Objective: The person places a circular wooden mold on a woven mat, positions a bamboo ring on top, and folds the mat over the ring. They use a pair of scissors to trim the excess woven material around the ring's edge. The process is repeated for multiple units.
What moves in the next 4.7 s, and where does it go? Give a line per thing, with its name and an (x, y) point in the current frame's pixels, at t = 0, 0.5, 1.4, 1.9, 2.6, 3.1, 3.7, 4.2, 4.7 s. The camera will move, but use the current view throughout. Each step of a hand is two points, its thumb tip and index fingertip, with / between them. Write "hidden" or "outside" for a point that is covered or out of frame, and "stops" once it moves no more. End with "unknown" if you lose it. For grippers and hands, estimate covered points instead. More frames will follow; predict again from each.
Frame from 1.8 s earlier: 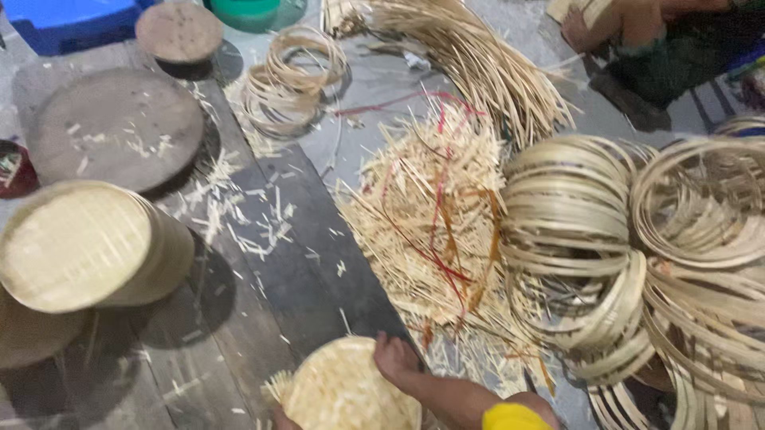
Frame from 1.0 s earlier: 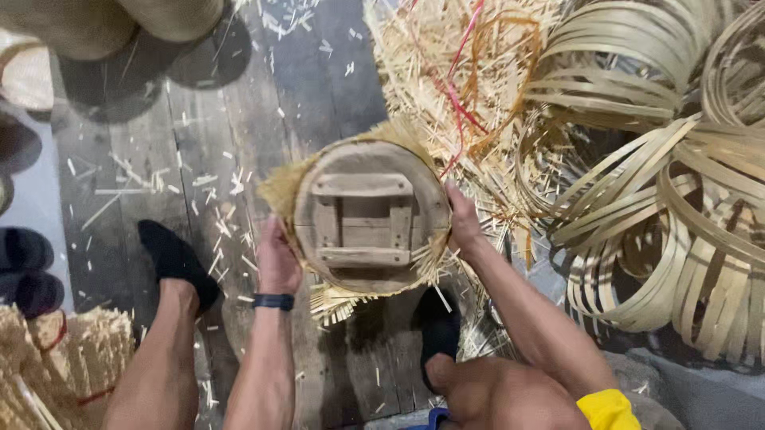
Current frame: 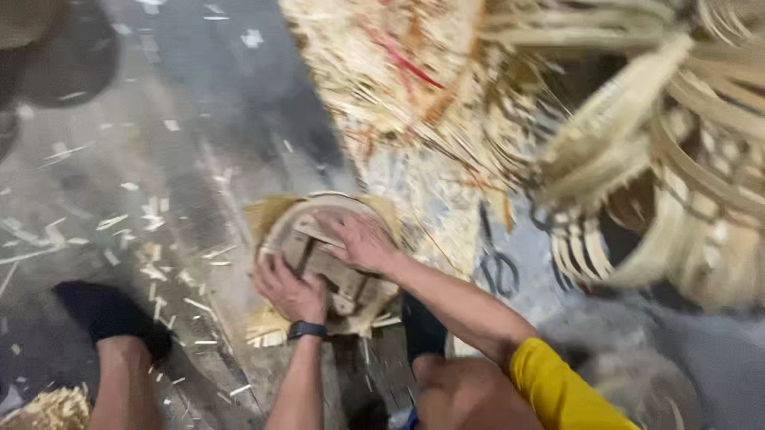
round wooden mold: (329, 260) (322, 260) (325, 245) (330, 247) (329, 245) (329, 249) (335, 251) (324, 261) (325, 262)
round woven bamboo tray: (326, 263) (322, 260) (325, 242) (330, 247) (329, 247) (329, 250) (335, 251) (324, 260) (325, 262)
metal scissors: (493, 257) (483, 263) (414, 212) (394, 203) (412, 202) (397, 203) (382, 202) (364, 197) (382, 206)
left hand: (306, 277)/(278, 254) (364, 231)/(298, 221) (375, 254)/(339, 216) (373, 276)/(355, 227) (370, 281)/(341, 236) (380, 277)/(348, 240) (379, 300)/(356, 252) (365, 234)/(299, 224) (373, 264)/(320, 225)
right hand: (324, 239)/(315, 202) (483, 287)/(503, 271) (419, 214)/(434, 205) (401, 205)/(421, 189) (433, 210)/(434, 189) (420, 199)/(417, 189) (404, 193)/(406, 178) (393, 203)/(400, 182) (407, 204)/(401, 189)

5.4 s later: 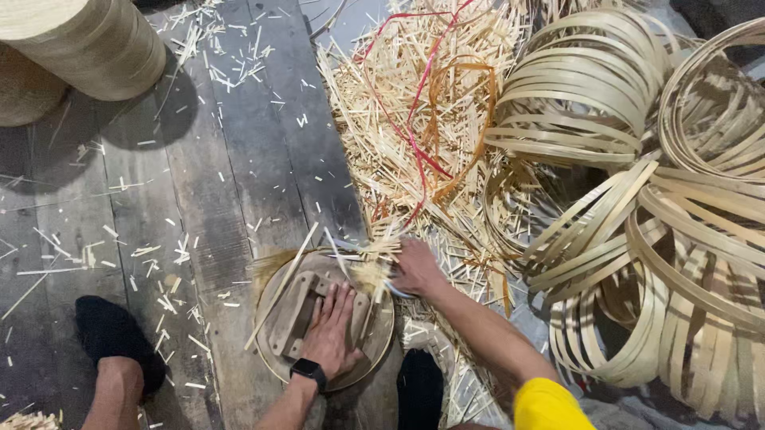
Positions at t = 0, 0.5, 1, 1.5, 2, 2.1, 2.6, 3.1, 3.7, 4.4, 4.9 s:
round wooden mold: (323, 318) (314, 326) (324, 323) (327, 326) (322, 330) stops
round woven bamboo tray: (323, 318) (314, 326) (324, 323) (327, 326) (322, 330) stops
metal scissors: (377, 265) (367, 268) (381, 274) (386, 277) (394, 280) (399, 278) (401, 271) (384, 267) (451, 290) (439, 277) (434, 273)
left hand: (358, 353)/(351, 288) (362, 311)/(313, 301) (375, 335)/(332, 303) (370, 356)/(341, 309) (354, 377)/(345, 322) (346, 388)/(344, 329) (327, 394)/(344, 340) (328, 391)/(350, 337) (327, 276)/(318, 256) (431, 248)/(416, 231) (346, 285)/(345, 276)
right hand: (396, 275)/(397, 263) (391, 282)/(391, 264) (398, 281)/(400, 268) (398, 277)/(402, 263) (402, 282)/(412, 273) (405, 285)/(417, 271) (405, 277)/(414, 265) (394, 268)/(400, 264) (456, 290)/(455, 286) (423, 287)/(431, 277) (377, 323)/(384, 317)

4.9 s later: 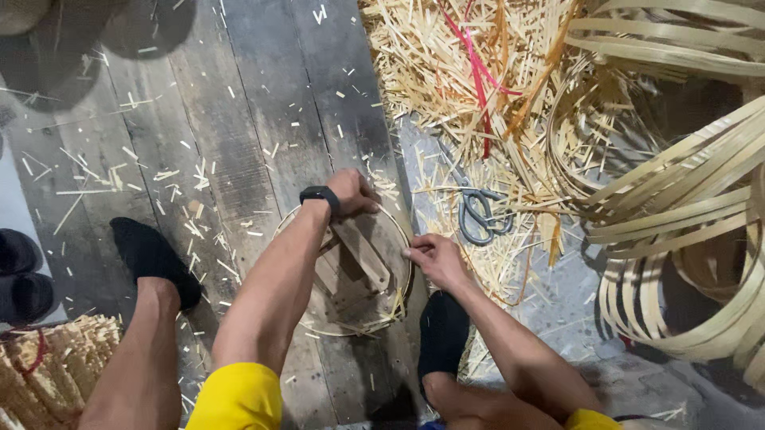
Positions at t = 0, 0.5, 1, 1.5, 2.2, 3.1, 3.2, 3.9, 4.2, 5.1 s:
round wooden mold: (344, 265) (342, 266) (346, 267) (343, 267) (352, 245) (318, 256) (309, 276) (413, 328) (401, 317) (356, 271)
round woven bamboo tray: (344, 265) (343, 266) (347, 267) (345, 266) (356, 240) (306, 244) (303, 242) (303, 207) (285, 213) (64, 157)
left hand: (374, 211)/(375, 199) (376, 213)/(371, 203) (354, 199)/(345, 192) (299, 218)/(293, 218) (339, 292)/(341, 296) (307, 288)/(289, 279) (305, 298)/(283, 279) (230, 210)/(233, 211) (370, 206)/(353, 190) (25, 320)/outside
right hand: (406, 252)/(414, 246) (403, 256)/(410, 252) (411, 262)/(420, 258) (413, 269)/(421, 264) (424, 253)/(428, 254) (323, 278)/(348, 232) (334, 268)/(345, 236) (480, 266)/(454, 247) (471, 268)/(444, 254) (448, 256)/(435, 242)

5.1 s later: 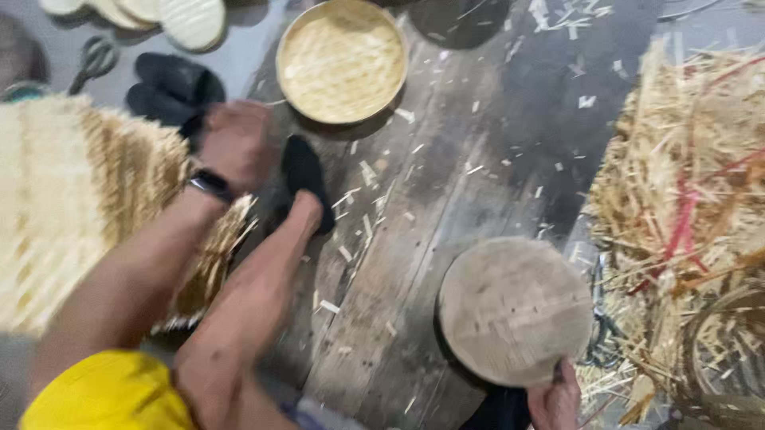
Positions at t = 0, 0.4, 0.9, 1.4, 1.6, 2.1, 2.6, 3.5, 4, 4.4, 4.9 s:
round wooden mold: (515, 311) (487, 274) (487, 274) (487, 274) (487, 274) (487, 274) (487, 274) hidden hidden hidden hidden
square woven bamboo mat: (42, 209) outside outside (497, 285) (499, 280) (504, 280) (527, 307) (508, 277) (526, 304) stops
left hand: (262, 142)/(247, 112) (119, 189)/(73, 183) (44, 198)/(30, 177) (451, 348)/(454, 331) (422, 245)/(409, 231) (420, 243)/(411, 235) (477, 342)/(480, 343) (418, 238)/(395, 198) (410, 212)/(376, 175) (425, 213)/(392, 182) (573, 247)/(606, 266)
right hand: (566, 356)/(550, 333) (488, 341)/(465, 343) (504, 353)/(483, 353) (562, 323)/(558, 325) (554, 322)/(556, 323) (488, 322)/(515, 292) (472, 319)/(490, 291) outside outside outside outside

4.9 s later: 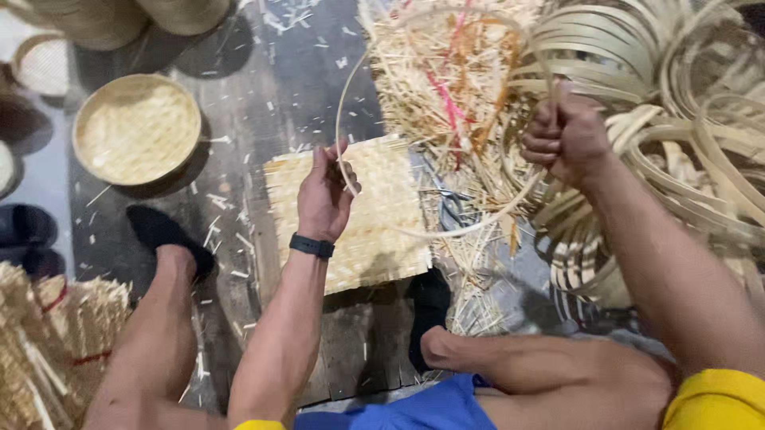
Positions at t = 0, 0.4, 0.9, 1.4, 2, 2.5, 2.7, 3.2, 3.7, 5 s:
thin bamboo ring: (445, 119) (385, 147) (396, 242) (406, 247) (410, 227) (355, 124) (351, 155) (341, 176) (355, 214) (360, 219)
left hand: (317, 149)/(350, 148) (273, 172)/(289, 196) (322, 182)/(334, 205) (333, 188)/(339, 219) (321, 208)/(332, 235) (262, 205)/(292, 194) (249, 197)/(274, 194) (241, 197)/(254, 209) (292, 232)/(286, 228) (302, 246)/(297, 239)
right hand: (559, 77)/(552, 118) (492, 106)/(485, 152) (391, 185)/(421, 185) (369, 182)/(419, 178) (408, 146)/(439, 173) (469, 142)/(441, 166) (461, 145)/(437, 143) (434, 150)/(424, 140) (413, 198)/(408, 176) (416, 200)/(421, 197)

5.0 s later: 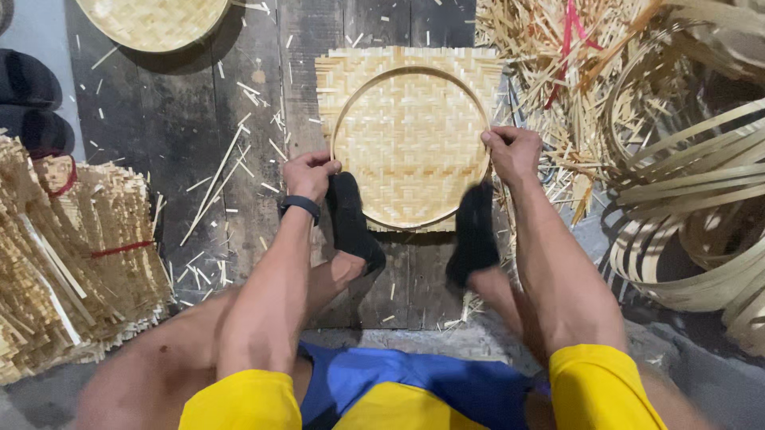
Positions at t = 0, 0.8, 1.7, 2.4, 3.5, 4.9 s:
square woven bamboo mat: (409, 140) (414, 125) (404, 144) (401, 149) (403, 149) (400, 158)
left hand: (337, 165)/(332, 155) (403, 62)/(404, 61) (400, 59)/(394, 73) (340, 99)/(340, 125) (305, 131)/(322, 148) (381, 169)/(370, 127)
right hand: (485, 138)/(491, 134) (377, 212)/(376, 168) (462, 85)/(458, 105) (362, 61)/(403, 87) (498, 143)/(494, 156) (409, 148)/(407, 108)

